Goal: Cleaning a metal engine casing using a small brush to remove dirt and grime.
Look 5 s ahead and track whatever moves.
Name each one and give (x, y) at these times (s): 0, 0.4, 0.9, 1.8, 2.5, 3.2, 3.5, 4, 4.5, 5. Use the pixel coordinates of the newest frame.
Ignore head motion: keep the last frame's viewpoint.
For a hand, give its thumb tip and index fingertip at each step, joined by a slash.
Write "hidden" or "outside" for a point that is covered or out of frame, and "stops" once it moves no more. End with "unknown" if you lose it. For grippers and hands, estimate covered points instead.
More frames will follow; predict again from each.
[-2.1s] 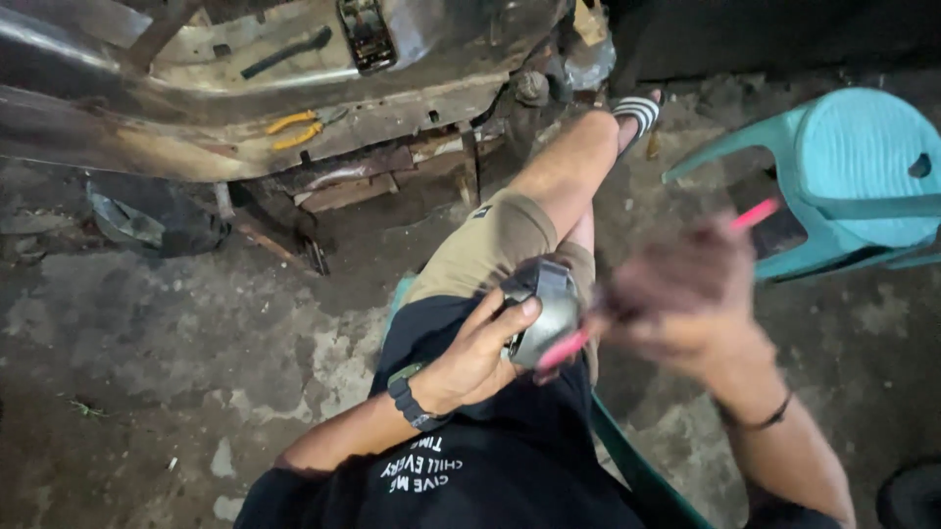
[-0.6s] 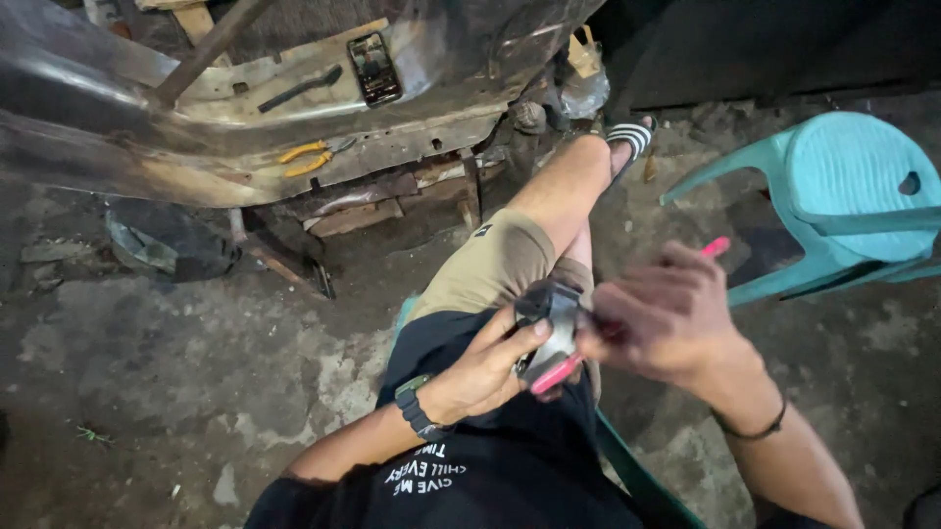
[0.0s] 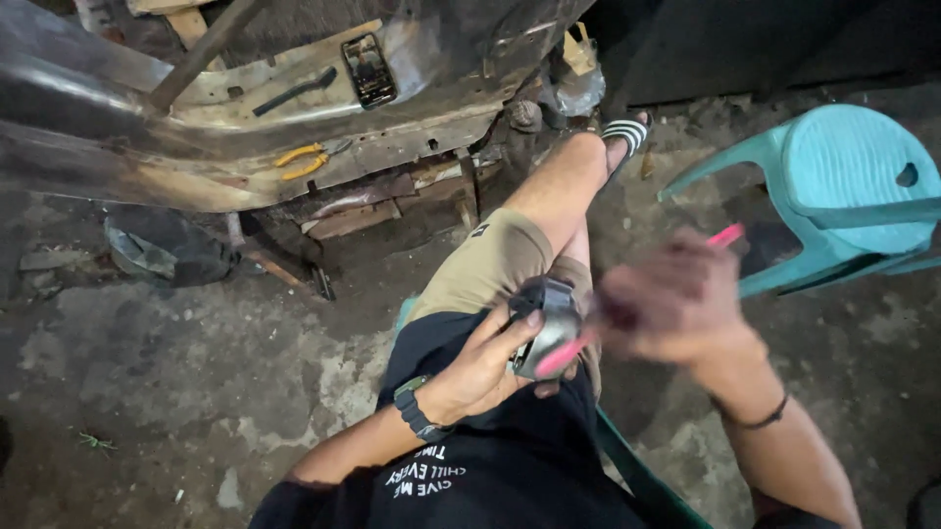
pink toothbrush: (610, 323) (620, 309) (641, 292) (608, 333) (629, 310) (606, 332) (603, 335) (598, 327) (622, 310) (616, 265)
left hand: (541, 315)/(563, 306) (542, 312)/(552, 310) (539, 316)/(558, 307) (537, 318)/(562, 303) (541, 314)/(558, 306) (536, 311)/(552, 307) (534, 303)/(554, 296) (526, 300)/(545, 298) (528, 312)/(549, 303) (527, 299)/(563, 287)
right hand: (586, 301)/(629, 318) (594, 289)/(643, 307) (609, 279)/(653, 304) (596, 305)/(633, 320) (592, 312)/(637, 310) (585, 318)/(630, 318) (582, 326)/(628, 325) (576, 307)/(626, 307) (586, 290)/(642, 302) (588, 258)/(611, 273)

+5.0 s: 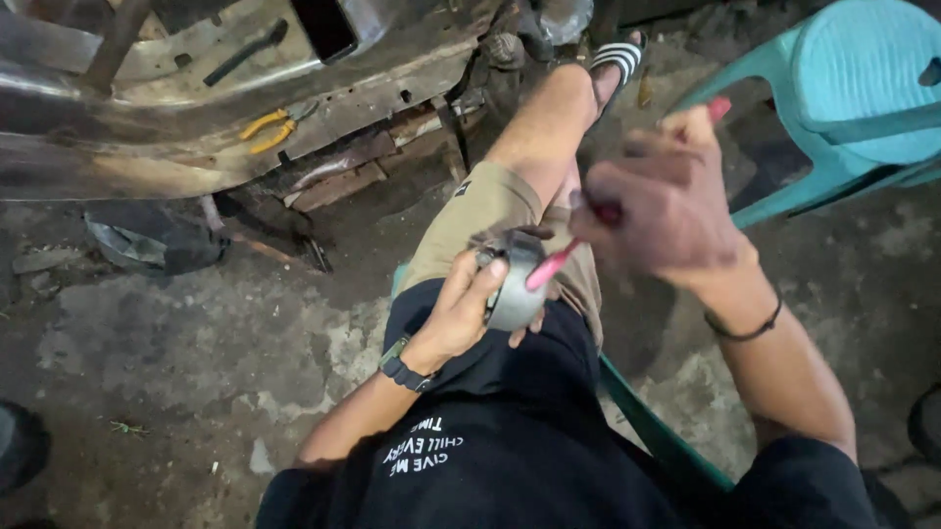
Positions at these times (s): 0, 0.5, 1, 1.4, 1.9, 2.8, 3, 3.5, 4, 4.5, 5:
pink toothbrush: (600, 217) (596, 228) (579, 241) (574, 274) (590, 246) (578, 285) (584, 272) (583, 260) (603, 243) (603, 245) (600, 271)
left hand: (506, 264)/(547, 245) (523, 268)/(551, 270) (525, 254)/(525, 261) (520, 256)/(525, 262) (520, 259)/(523, 260) (515, 260)/(520, 267) (512, 250)/(518, 258) (508, 256)/(522, 257) (516, 259)/(526, 260) (520, 254)/(526, 254) (525, 260)/(526, 264)
right hand: (568, 214)/(595, 227) (569, 214)/(589, 250) (533, 268)/(573, 244) (532, 280)/(566, 253) (554, 234)/(597, 245) (538, 292)/(584, 279) (546, 266)/(595, 259) (546, 252)/(604, 253) (564, 239)/(612, 250) (556, 262)/(602, 256) (562, 264)/(607, 266)

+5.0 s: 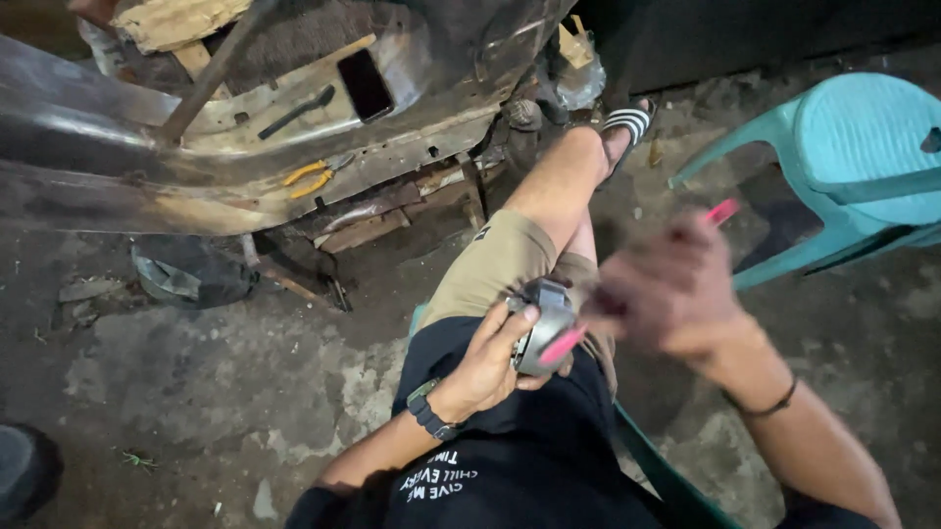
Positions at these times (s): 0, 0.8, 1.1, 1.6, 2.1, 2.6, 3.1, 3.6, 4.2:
pink toothbrush: (609, 309) (605, 312) (621, 295) (596, 321) (600, 318) (605, 311) (618, 299) (638, 280) (619, 305)
right hand: (573, 301)/(616, 305) (577, 298)/(608, 306) (578, 293)/(616, 295) (567, 298)/(612, 316) (561, 338)/(610, 318) (577, 290)/(626, 297) (579, 283)/(635, 300) (597, 270)/(641, 291) (593, 280)/(635, 296)

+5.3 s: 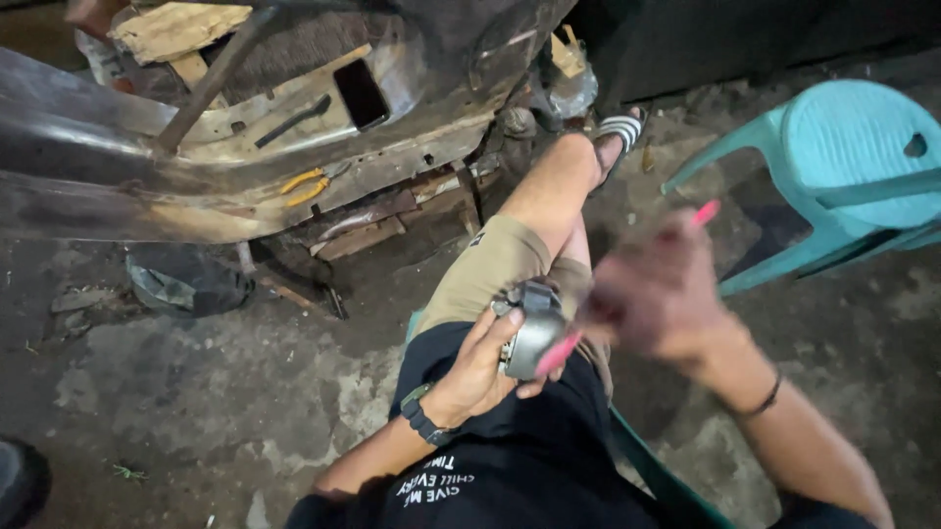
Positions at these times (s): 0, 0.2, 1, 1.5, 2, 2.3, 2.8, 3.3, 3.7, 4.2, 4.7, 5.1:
metal engine casing: (532, 328) (530, 325) (539, 334) (544, 335) (546, 338) (546, 343) (550, 344) (549, 348) (547, 339) (551, 344) (546, 341) (543, 337)
pink toothbrush: (603, 312) (625, 279) (622, 287) (614, 290) (598, 309) (610, 297) (603, 303) (596, 322) (621, 280) (634, 270) (620, 290) (602, 330)
left hand: (522, 310)/(538, 305) (521, 308)/(539, 305) (535, 318)/(542, 314) (541, 317)/(542, 315) (548, 327)/(546, 325) (547, 324)/(547, 320) (558, 330)/(554, 324) (564, 332)/(565, 323) (555, 324)/(556, 322) (560, 327)/(560, 319) (552, 319)/(554, 313) (541, 315)/(545, 309)
right hand: (569, 288)/(618, 305) (569, 291)/(622, 288) (571, 294)/(617, 297) (563, 320)/(608, 295) (559, 320)/(607, 306) (564, 326)/(614, 296) (567, 312)/(608, 293) (563, 339)/(607, 315) (571, 295)/(625, 289) (581, 286)/(632, 281) (575, 305)/(619, 295) (561, 341)/(604, 316)

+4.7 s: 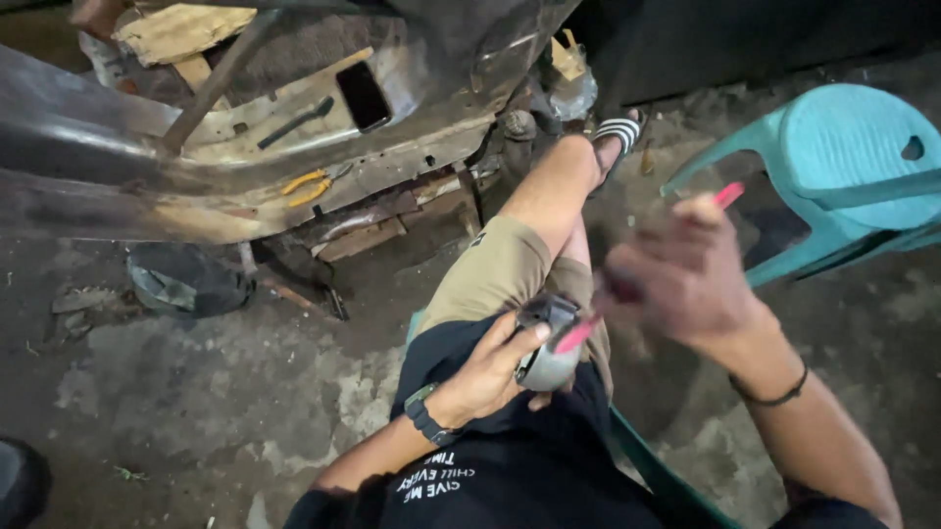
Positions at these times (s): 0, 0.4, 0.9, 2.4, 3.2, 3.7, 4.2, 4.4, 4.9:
metal engine casing: (548, 342) (545, 339) (539, 328) (520, 315) (484, 281) (481, 281) (471, 271) (463, 264) (475, 250)
pink toothbrush: (622, 291) (604, 330) (611, 316) (615, 268) (566, 302) (558, 321) (563, 277) (562, 285) (596, 294)
left hand: (554, 320)/(556, 315) (543, 317)/(547, 311) (530, 308)/(545, 306) (510, 295)/(534, 291) (444, 267)/(470, 237) (446, 272)/(470, 238) (429, 275)/(461, 236) (411, 266)/(454, 228) (428, 215)/(497, 202)
right hand: (577, 306)/(621, 297) (564, 342)/(606, 317) (582, 300)/(630, 300) (582, 267)/(618, 271) (568, 315)/(560, 311) (552, 333)/(548, 330) (559, 309)/(565, 306) (567, 289)/(562, 284) (608, 305)/(593, 276)

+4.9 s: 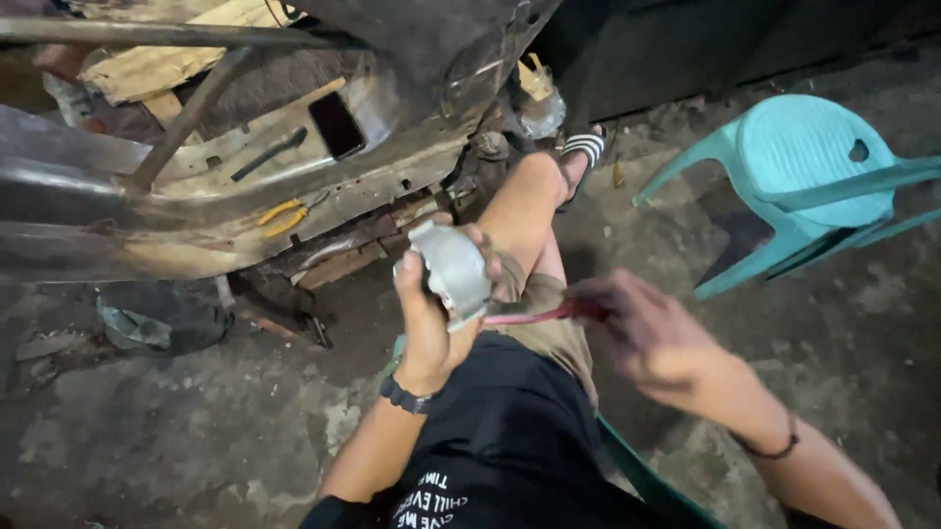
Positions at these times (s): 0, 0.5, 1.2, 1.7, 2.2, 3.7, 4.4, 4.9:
metal engine casing: (450, 272) (465, 277) (442, 303) (454, 306) (468, 315) (464, 317) (477, 326) (483, 323)
pink toothbrush: (570, 309) (616, 262) (530, 263) (540, 263) (535, 293) (549, 275) (554, 288) (552, 294)
left hand: (402, 240)/(470, 223) (446, 262)/(502, 255) (432, 283)/(465, 288) (450, 292)/(482, 278) (469, 305)/(501, 289) (461, 304)/(497, 275) (458, 297)/(504, 296) (482, 316)/(503, 293)
right hand: (583, 319)/(566, 291) (630, 227)/(638, 249) (527, 212)/(554, 237) (522, 237)/(561, 249) (523, 292)/(563, 279) (553, 238)/(579, 258) (531, 346)/(562, 282) (529, 350)/(541, 287)

